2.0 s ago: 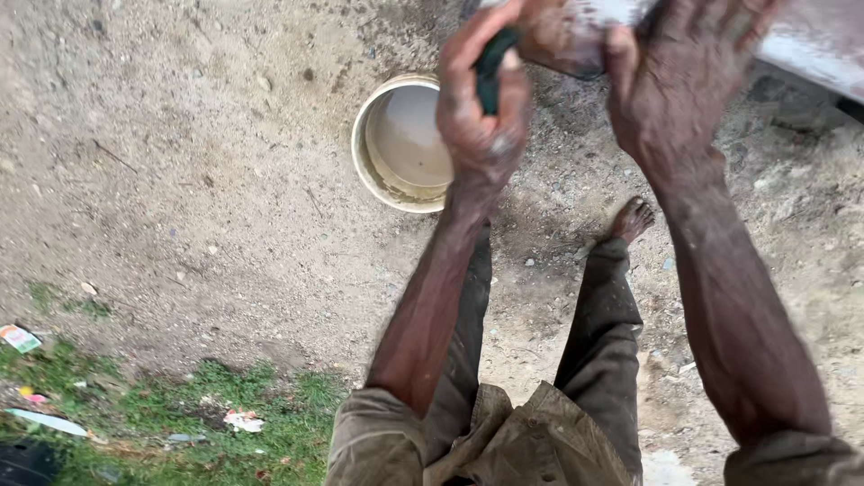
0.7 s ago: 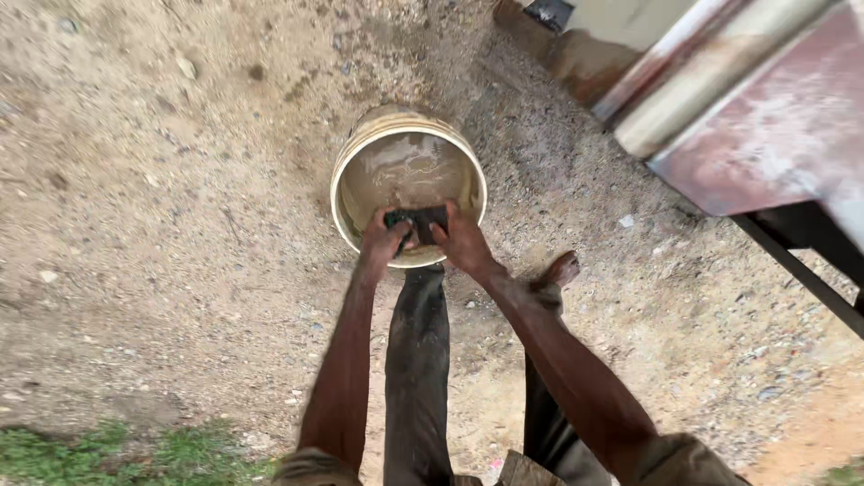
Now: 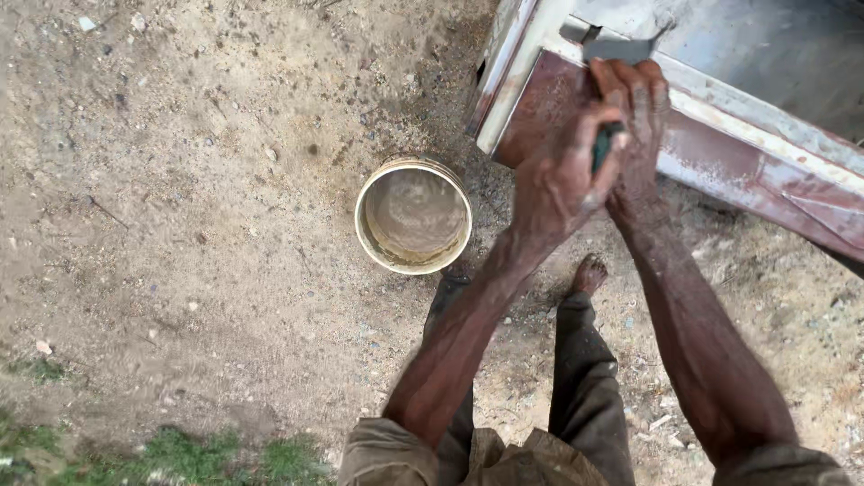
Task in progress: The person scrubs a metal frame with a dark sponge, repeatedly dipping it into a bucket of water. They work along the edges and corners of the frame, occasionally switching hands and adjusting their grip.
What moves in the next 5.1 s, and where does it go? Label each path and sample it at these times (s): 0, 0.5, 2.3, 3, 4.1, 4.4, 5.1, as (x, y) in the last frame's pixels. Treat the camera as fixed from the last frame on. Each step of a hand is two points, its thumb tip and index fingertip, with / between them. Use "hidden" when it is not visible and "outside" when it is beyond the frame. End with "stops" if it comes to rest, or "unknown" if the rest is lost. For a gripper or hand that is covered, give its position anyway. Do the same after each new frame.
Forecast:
dark green sponge: (605, 143) (525, 119) (810, 261) (809, 268) (823, 271) outside (419, 106)
dark grey sandpaper piece: (618, 53) (798, 143) outside outside outside outside hidden
left hand: (608, 137)/(600, 115) (536, 105)/(528, 88) (802, 268)/(843, 253) (801, 266)/(841, 259) (811, 277)/outside outside (435, 95)/(423, 79)
right hand: (576, 93)/(578, 49) (733, 160)/(742, 133) outside outside outside (859, 285)/outside (806, 250)/(830, 224)

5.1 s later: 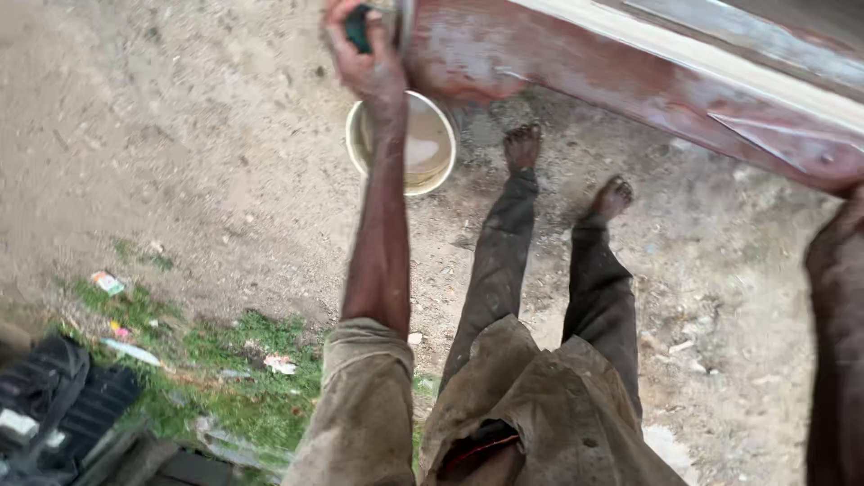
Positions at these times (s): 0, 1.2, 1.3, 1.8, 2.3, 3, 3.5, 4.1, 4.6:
dark green sponge: (359, 28) (413, 35) (413, 34) (409, 35) (397, 41) (390, 39) (382, 37) (380, 66) hidden
dark grey sandpaper piece: hidden (729, 6) (678, 23) (724, 47) outside (752, 78) outside outside outside
left hand: (375, 14)/outside (421, 26)/(409, 8) (418, 26)/(408, 9) (414, 30)/(405, 14) (405, 36)/(400, 19) (394, 35)/(391, 18) (387, 35)/(384, 18) (403, 48)/(391, 35) (750, 189)/(791, 170)
right hand: (797, 178)/(843, 145) (692, 115)/(710, 50) (640, 98)/(662, 38) (639, 90)/(663, 30) (783, 146)/(792, 104) (693, 116)/(707, 70) outside outside outside

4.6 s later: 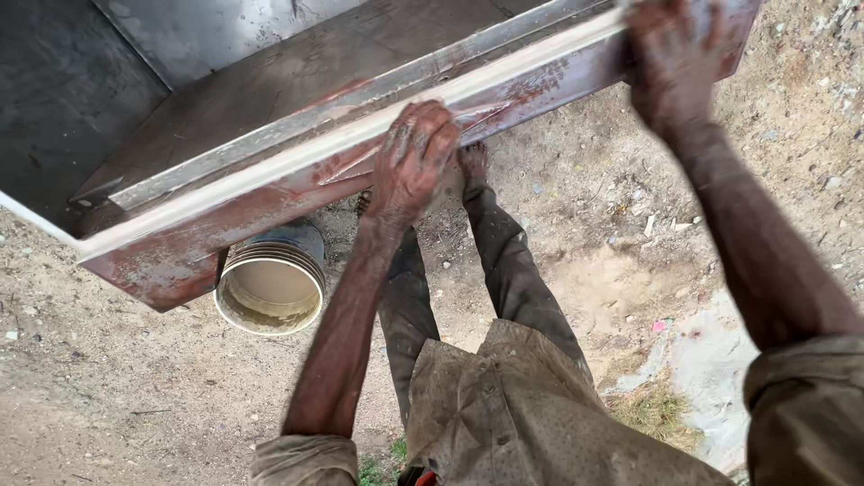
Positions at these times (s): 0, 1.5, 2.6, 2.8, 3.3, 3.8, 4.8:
dark green sponge: hidden (410, 168) (397, 206) (368, 261) (259, 324) (153, 239) (161, 211)
dark grey sandpaper piece: (629, 16) (595, 37) outside (510, 47) (586, 17) (161, 165) (208, 165)
left hand: (459, 149)/(458, 123) (418, 153)/(414, 147) (406, 188)/(396, 176) (374, 252)/(362, 243) (266, 310)/(250, 309) (147, 227)/(128, 231) (167, 200)/(133, 215)
right hand: (628, 55)/(625, 10) (615, 77)/(617, 36) (625, 61)/(609, 25) (508, 117)/(494, 73) (569, 77)/(558, 43) (234, 200)/(176, 179) (239, 164)/(189, 168)

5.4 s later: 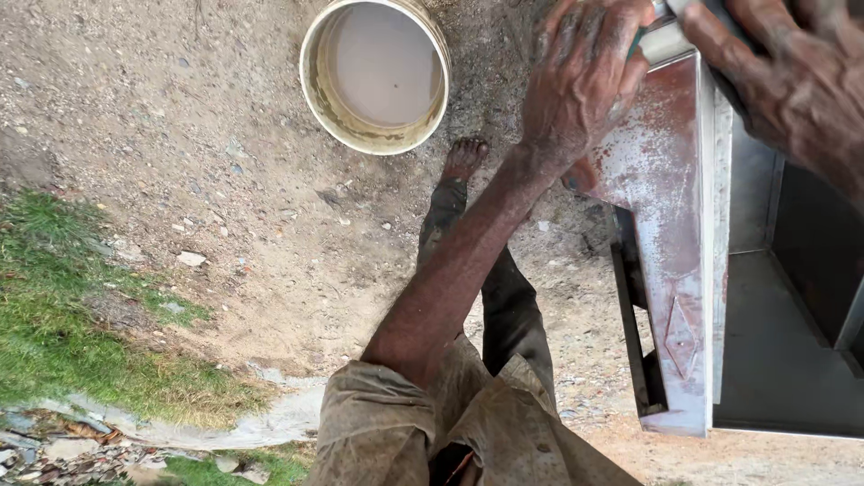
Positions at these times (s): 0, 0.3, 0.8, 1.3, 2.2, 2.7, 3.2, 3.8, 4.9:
dark green sponge: (636, 40) hidden hidden hidden hidden hidden (602, 40) (574, 51) (517, 19)
dark grey sandpaper piece: (711, 27) (710, 39) (716, 22) (723, 4) (742, 48) (759, 53) (689, 135) (697, 218) (650, 219)
left hand: (653, 48)/outside (655, 44)/outside (674, 38)/outside (679, 37)/outside unknown
right hand: (732, 75)/(704, 25) (724, 77)/(698, 20) (738, 73)/(724, 5) (740, 88)/(725, 2) (717, 65)/outside (775, 132)/(742, 60) (636, 188)/(680, 149) (630, 209)/(666, 176) (597, 221)/(633, 202)

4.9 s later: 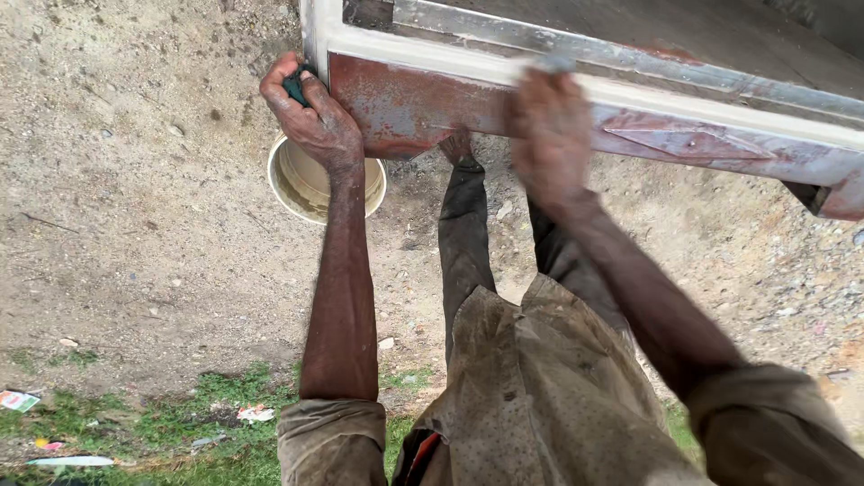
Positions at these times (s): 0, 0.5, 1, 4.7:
dark green sponge: (298, 85) (277, 89) (245, 87) hidden
dark grey sandpaper piece: (551, 65) (772, 125) (621, 104) (778, 140)
left hand: (302, 78)/(295, 66) (280, 82)/(270, 71) (258, 84)/(241, 78) (231, 57)/(207, 61)
right hand: (515, 112)/(513, 75) (727, 155)/(723, 127) (598, 162)/(606, 117) (752, 179)/(762, 147)

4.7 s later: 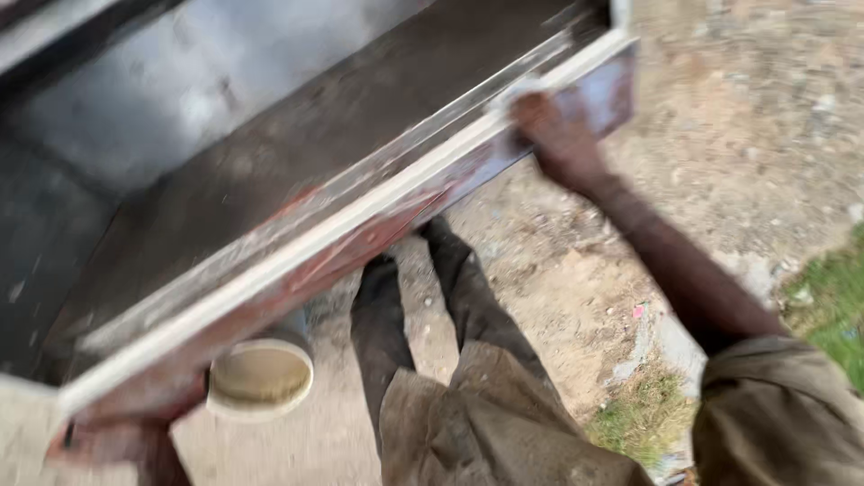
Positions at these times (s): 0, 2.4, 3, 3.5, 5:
dark green sponge: hidden (139, 375) (282, 338) (278, 359) (317, 203)
dark grey sandpaper piece: (517, 94) (130, 362) (262, 345) (275, 349) (329, 327)
left hand: (57, 420)/(61, 422) (131, 371)/(128, 369) (272, 331)/(269, 333) (272, 355)/(270, 346) (343, 223)/(316, 213)
right hand: (535, 133)/(508, 112) (139, 358)/(110, 363) (249, 353)/(252, 339) (259, 356)/(261, 344) (326, 330)/(321, 322)

